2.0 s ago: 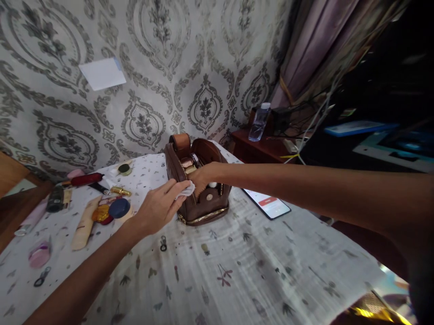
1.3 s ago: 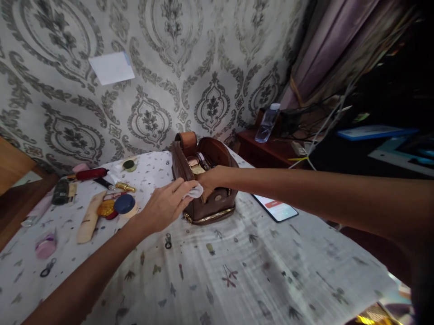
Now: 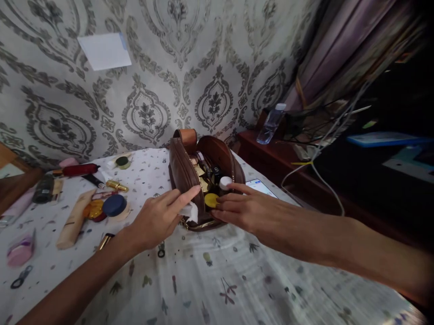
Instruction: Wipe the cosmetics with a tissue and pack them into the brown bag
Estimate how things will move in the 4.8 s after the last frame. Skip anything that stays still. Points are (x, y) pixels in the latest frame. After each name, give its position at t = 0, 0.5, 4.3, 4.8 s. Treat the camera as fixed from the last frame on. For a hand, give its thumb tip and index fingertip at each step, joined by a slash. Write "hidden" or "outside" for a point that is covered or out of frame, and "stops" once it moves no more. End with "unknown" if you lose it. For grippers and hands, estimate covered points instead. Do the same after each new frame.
left hand: (178, 207)/(198, 186) (173, 209)/(198, 186) (171, 209)/(198, 185) (153, 233)/(168, 206)

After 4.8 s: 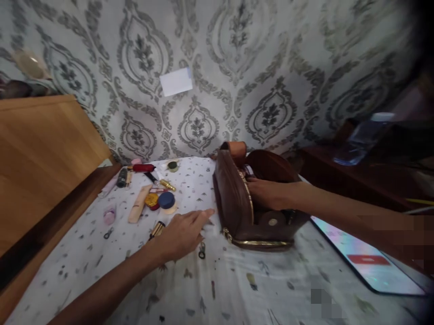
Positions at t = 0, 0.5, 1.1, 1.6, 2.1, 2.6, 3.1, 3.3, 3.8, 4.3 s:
white tissue: hidden hidden hidden hidden hidden hidden (139, 242) (148, 262) (141, 251) (180, 266)
red cosmetic tube with metallic cap: (142, 168) (142, 168) (142, 168) (147, 168) (145, 169) (136, 167) (158, 215) (170, 235) (169, 248) (160, 248)
left hand: (198, 233)/(214, 212) (143, 191)/(148, 191) (147, 192)/(148, 194) (140, 171)/(142, 162) (137, 173)/(143, 167) (131, 174)/(134, 166) (155, 220)/(153, 217) (163, 236)/(164, 234) (139, 256)/(144, 249) (174, 287)/(174, 247)

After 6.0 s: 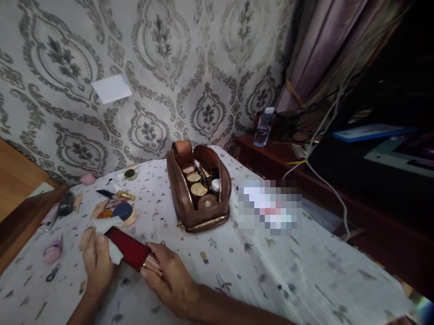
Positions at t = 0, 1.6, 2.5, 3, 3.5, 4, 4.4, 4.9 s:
white tissue: (113, 252) (110, 241) (137, 250) (113, 268) (85, 287) (108, 294) (67, 301) (61, 300)
red cosmetic tube with metallic cap: (132, 251) (130, 250) (106, 278) (119, 299) (109, 306) (101, 314) (107, 310) (103, 308)
left hand: (103, 233)/(111, 231) (93, 231)/(113, 227) (143, 262)/(134, 270) (81, 310)/(88, 311) (86, 317)/(99, 305) outside/(118, 311) outside/(82, 315) outside/(79, 310)
right hand: (141, 274)/(140, 249) (134, 268)/(135, 251) (134, 278)/(142, 274) (119, 306)/(127, 285) (114, 317)/(122, 274) (115, 308)/(133, 287) outside/(129, 289) (115, 313)/(128, 290)

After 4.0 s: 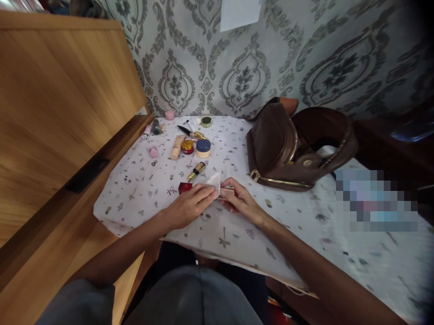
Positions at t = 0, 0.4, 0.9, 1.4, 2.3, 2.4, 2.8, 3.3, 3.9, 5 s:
white tissue: (214, 182) (183, 176) (183, 173) (204, 179) (210, 181) (211, 180) (176, 175) (200, 182) (174, 172) (196, 175)
left hand: (206, 202)/(221, 193) (182, 191)/(191, 187) (182, 189)/(190, 183) (199, 197)/(211, 191) (203, 202)/(218, 194) (204, 202)/(220, 193) (176, 191)/(184, 186) (196, 202)/(209, 191) (175, 188)/(183, 181) (191, 191)/(204, 189)
right hand: (219, 191)/(221, 191) (216, 198)/(219, 190) (218, 193)/(217, 190) (215, 199)/(214, 190) (215, 197)/(215, 191) (215, 201)/(214, 189) (213, 199)/(212, 185) (213, 203)/(210, 188) stops

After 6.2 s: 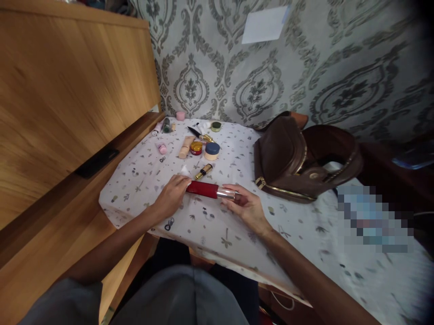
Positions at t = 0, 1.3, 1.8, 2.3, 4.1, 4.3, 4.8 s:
white tissue: (184, 172) (216, 177) (194, 167) (200, 169) hidden (297, 147) (300, 145)
red cosmetic tube with metallic cap: (210, 190) (206, 185) (213, 186) (215, 185) (360, 167) outside (340, 132)
left hand: (186, 186)/(195, 181) (209, 202)/(226, 189) (192, 185)/(204, 174) (197, 187)/(208, 176) unknown
right hand: (222, 201)/(221, 187) (223, 197)/(223, 187) (227, 190)/(227, 194) (229, 187)/(229, 195) outside/(403, 161) outside (350, 122)/(346, 121)

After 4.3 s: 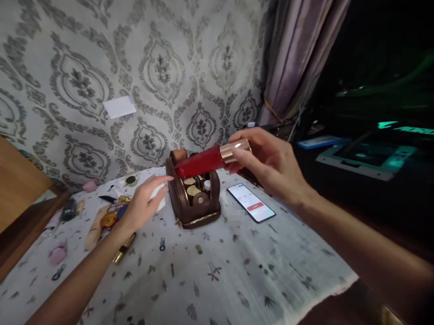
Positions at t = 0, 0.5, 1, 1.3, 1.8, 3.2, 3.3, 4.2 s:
white tissue: (159, 199) (169, 190) (169, 190) (168, 190) (167, 199) (108, 243) (106, 245) (93, 250)
red cosmetic tube with metallic cap: (212, 159) (188, 168) (184, 176) (185, 178) hidden hidden hidden hidden
left hand: (168, 187)/(173, 182) (178, 187)/(184, 181) (176, 187)/(183, 181) (177, 187)/(183, 181) (173, 198)/(178, 182) (107, 239)/(110, 245) (107, 239)/(110, 245) (97, 243)/(101, 247)
right hand: (228, 152)/(227, 145) (187, 161)/(186, 160) (182, 174)/(180, 174) (182, 174)/(180, 173) (185, 175)/(175, 168) (125, 250)/(121, 246) (126, 248)/(123, 247) (125, 246)/(120, 242)

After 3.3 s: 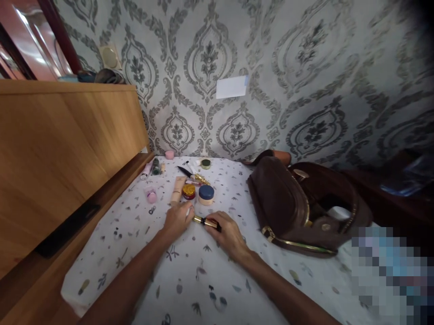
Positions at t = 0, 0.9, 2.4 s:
white tissue: (189, 211) (180, 210) hidden
right hand: (207, 225)/(205, 222) (210, 223)/(205, 217) (209, 217)/(205, 213)

